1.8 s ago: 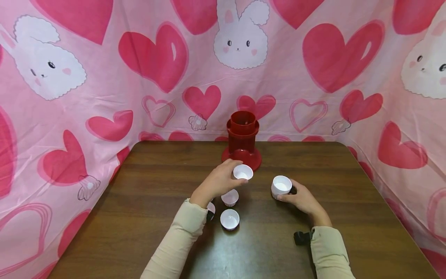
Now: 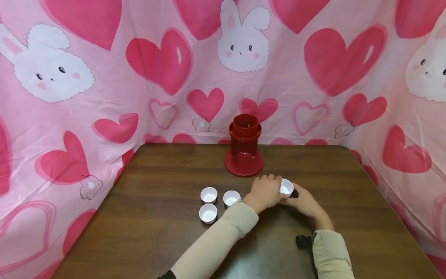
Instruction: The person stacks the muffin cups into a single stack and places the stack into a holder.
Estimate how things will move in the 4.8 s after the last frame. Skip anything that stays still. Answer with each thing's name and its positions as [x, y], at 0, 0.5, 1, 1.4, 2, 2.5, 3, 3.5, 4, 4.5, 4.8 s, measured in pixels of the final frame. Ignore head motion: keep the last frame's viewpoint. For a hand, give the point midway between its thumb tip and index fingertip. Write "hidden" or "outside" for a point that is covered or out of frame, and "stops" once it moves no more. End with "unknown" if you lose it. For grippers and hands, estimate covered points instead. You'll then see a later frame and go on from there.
white muffin cup: [208, 214] [208, 214] [208, 214] [209, 213] [211, 214] [219, 207] [237, 196] [268, 184] [285, 184] stops
left hand: [284, 190] [261, 205] [218, 204] [214, 210] [214, 210] [221, 204] [242, 194] [274, 184] [291, 183] [290, 187] [289, 189]

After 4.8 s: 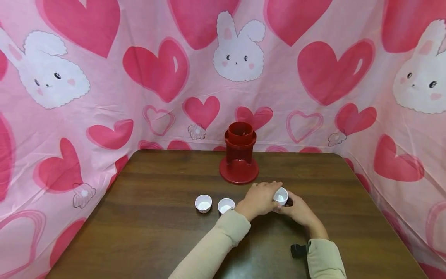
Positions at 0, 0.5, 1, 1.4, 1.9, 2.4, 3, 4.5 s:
white muffin cup: [203, 204] [203, 204] [203, 204] [203, 203] [203, 203] [222, 188] [266, 192] [275, 197]
left hand: [283, 196] [251, 196] [211, 194] [209, 201] [208, 203] [229, 185] [274, 191] [275, 201]

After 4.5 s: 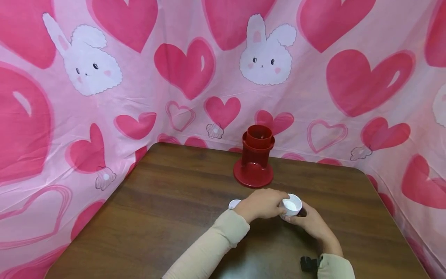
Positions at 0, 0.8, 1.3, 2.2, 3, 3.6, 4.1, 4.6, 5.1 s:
white muffin cup: [236, 233] [236, 233] [242, 237] [282, 202] [293, 204] stops
white muffin cup: [236, 206] [236, 206] [236, 206] [236, 206] [236, 206] [236, 206] [238, 209] [240, 210] [268, 195]
left hand: [289, 208] [239, 225] [245, 242] [288, 205] [298, 202] [282, 209] [244, 209] [245, 212] [276, 197]

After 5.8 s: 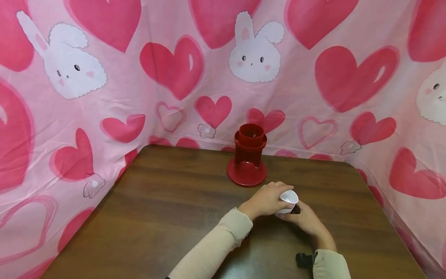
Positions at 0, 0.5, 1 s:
white muffin cup: [289, 199] [282, 200] [275, 198]
stack of white muffin cups: [286, 208] [285, 208] [276, 206]
left hand: [295, 199] [290, 203] [277, 202]

